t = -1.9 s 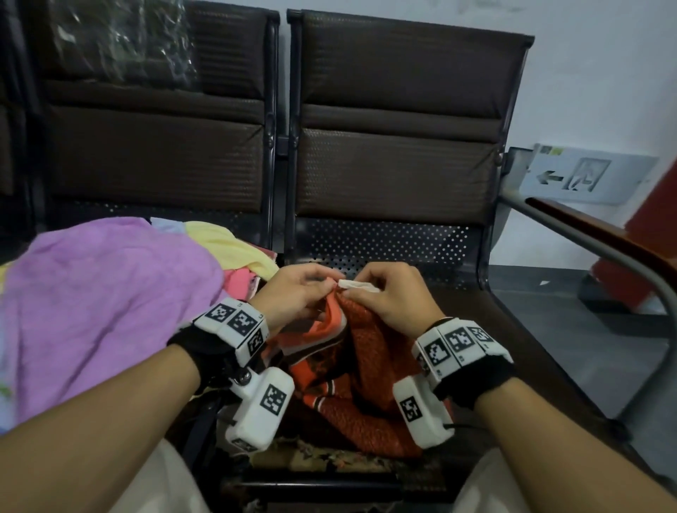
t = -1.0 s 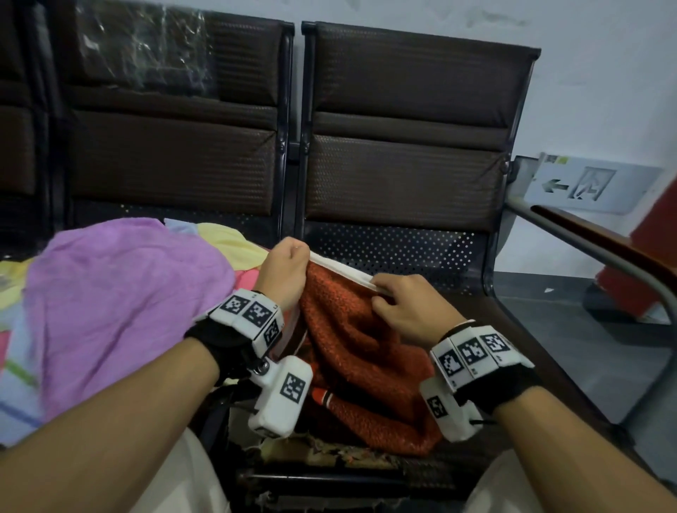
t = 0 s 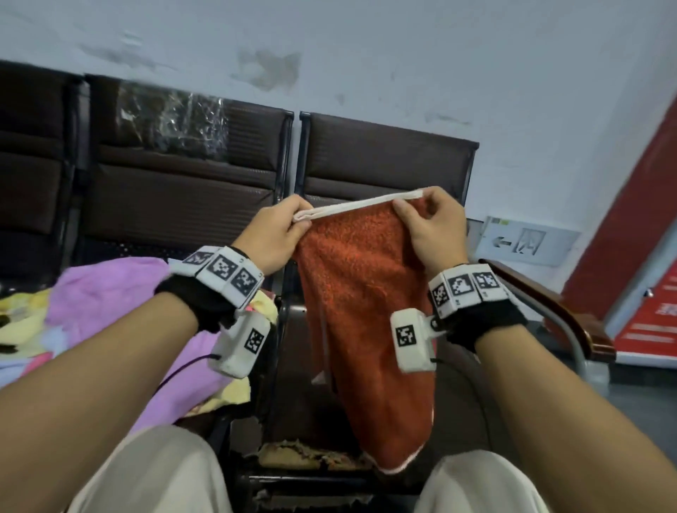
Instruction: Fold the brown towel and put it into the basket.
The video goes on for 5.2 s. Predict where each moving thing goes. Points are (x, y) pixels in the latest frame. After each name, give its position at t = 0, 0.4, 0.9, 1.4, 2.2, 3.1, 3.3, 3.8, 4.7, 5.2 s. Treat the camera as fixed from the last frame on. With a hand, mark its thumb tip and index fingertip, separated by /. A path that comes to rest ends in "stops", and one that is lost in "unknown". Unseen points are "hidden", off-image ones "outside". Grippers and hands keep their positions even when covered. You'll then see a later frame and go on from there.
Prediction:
rust-brown towel with white trim: (365, 323) (346, 282) (360, 351) (351, 400) (343, 390) (348, 387) (345, 394) (341, 394) (582, 407) outside
left hand: (308, 217)/(313, 213) (312, 190)/(316, 189) (328, 314)/(333, 315) (314, 352)/(325, 347) (332, 388)/(329, 387) (322, 375)/(325, 374) (318, 384)/(318, 382) (315, 386)/(319, 371) (535, 403)/(543, 396) outside
right hand: (396, 198)/(406, 209) (398, 204)/(397, 199) (400, 318)/(402, 314) (385, 382)/(384, 359) (375, 434)/(364, 404) (381, 370)/(378, 360) (371, 378)/(373, 370) (362, 365)/(374, 376) (640, 380)/(658, 376) outside

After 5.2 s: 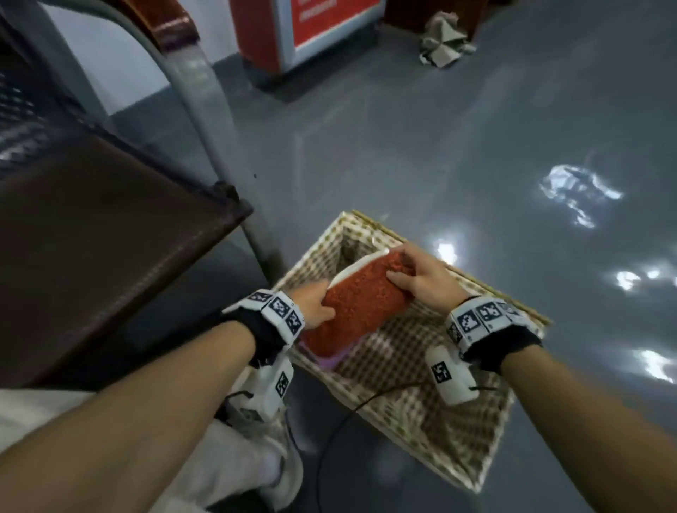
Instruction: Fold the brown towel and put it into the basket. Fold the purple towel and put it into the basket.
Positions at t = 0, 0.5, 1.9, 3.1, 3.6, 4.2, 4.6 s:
rust-brown towel with white trim: (360, 301) (371, 354) hidden hidden hidden hidden hidden
left hand: (334, 310)/(331, 292) (327, 318)/(337, 316) outside outside outside outside outside
right hand: (388, 273)/(385, 260) (383, 316)/(389, 308) outside outside outside outside outside

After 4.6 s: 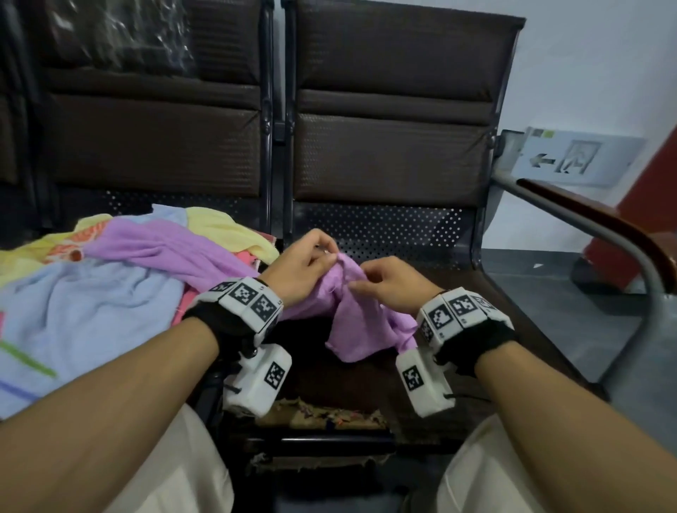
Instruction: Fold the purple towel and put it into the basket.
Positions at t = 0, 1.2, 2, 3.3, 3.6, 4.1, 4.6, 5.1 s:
purple towel: (312, 291) (337, 284) (352, 308) (345, 306) (351, 309) (336, 296) (325, 319) (317, 330)
left hand: (335, 254)/(336, 255) (331, 259)/(324, 258) (323, 234)/(320, 257) (335, 255)/(338, 255) (355, 270)/(356, 262) (330, 238)/(333, 246) (257, 230)/(259, 234) (261, 237)/(259, 249)
right hand: (348, 284)/(358, 295) (363, 227)/(361, 237) (420, 289)/(407, 287) (343, 264)/(343, 263) (353, 262)/(350, 266) (347, 314)/(348, 304) (414, 312)/(411, 304) (407, 271)/(409, 266)

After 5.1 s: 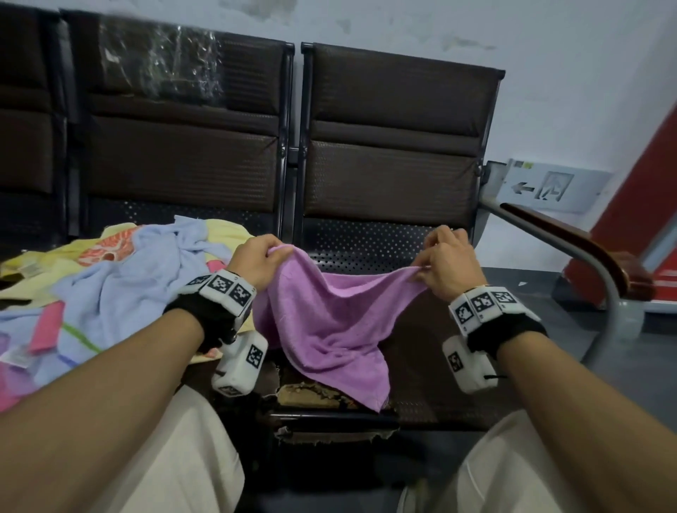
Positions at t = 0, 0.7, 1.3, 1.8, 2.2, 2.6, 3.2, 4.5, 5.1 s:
purple towel: (333, 323) (370, 273) (363, 309) (360, 317) (357, 317) (360, 314) (358, 320) (343, 316) (364, 258)
left hand: (289, 243)/(286, 253) (264, 184)/(274, 181) (289, 236)/(295, 228) (285, 240)/(294, 237) (329, 236)/(330, 230) (347, 258)/(345, 250) (349, 262)/(358, 261) (322, 250)/(323, 247) (316, 144)/(324, 146)
right hand: (409, 274)/(410, 270) (482, 184)/(482, 197) (443, 247)/(445, 247) (429, 256)/(426, 249) (393, 269)/(387, 266) (361, 253)/(363, 255) (346, 261)/(356, 258) (382, 263)/(381, 261) (410, 145)/(406, 143)

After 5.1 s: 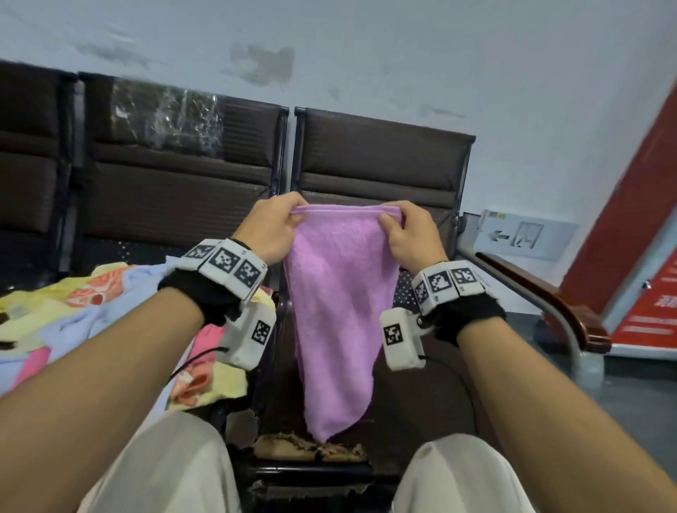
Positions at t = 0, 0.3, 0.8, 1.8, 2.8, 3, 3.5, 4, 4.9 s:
purple towel: (341, 312) (337, 289) (348, 380) (332, 367) (338, 384) (334, 368) (331, 367) (347, 332) outside
left hand: (299, 212)/(306, 212) (307, 203)/(312, 205) (317, 340)/(325, 339) (300, 345)/(302, 329) (310, 382)/(305, 385) (303, 359)/(301, 359) (306, 360)/(302, 359) (362, 345)/(355, 312) outside
right hand: (382, 213)/(379, 210) (387, 208)/(387, 211) (390, 339)/(386, 339) (359, 365)/(362, 346) (371, 394)/(363, 375) (362, 366)/(365, 357) (350, 360)/(363, 366) (356, 317)/(359, 292) outside

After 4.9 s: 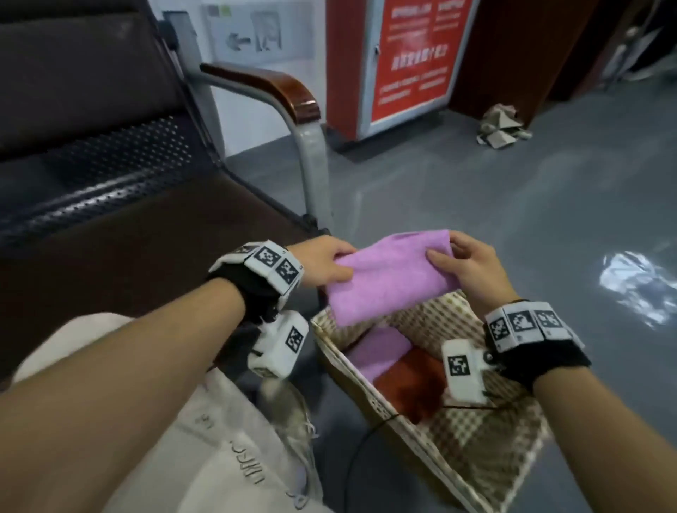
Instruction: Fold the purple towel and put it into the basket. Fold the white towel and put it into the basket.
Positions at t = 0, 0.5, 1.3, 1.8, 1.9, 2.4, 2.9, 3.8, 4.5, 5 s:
purple towel: (391, 275) (449, 382) (447, 419) hidden hidden hidden hidden hidden hidden hidden
bluish-white striped towel: outside outside outside outside outside outside outside outside (50, 299) (39, 297)
left hand: (350, 278)/(360, 265) (421, 403)/(405, 396) (298, 255)/(307, 256) outside outside outside outside outside outside outside
right hand: (427, 259)/(425, 243) (463, 349)/(457, 349) (340, 264)/(334, 264) outside outside outside outside outside (56, 252)/(51, 215) (81, 273)/(102, 263)

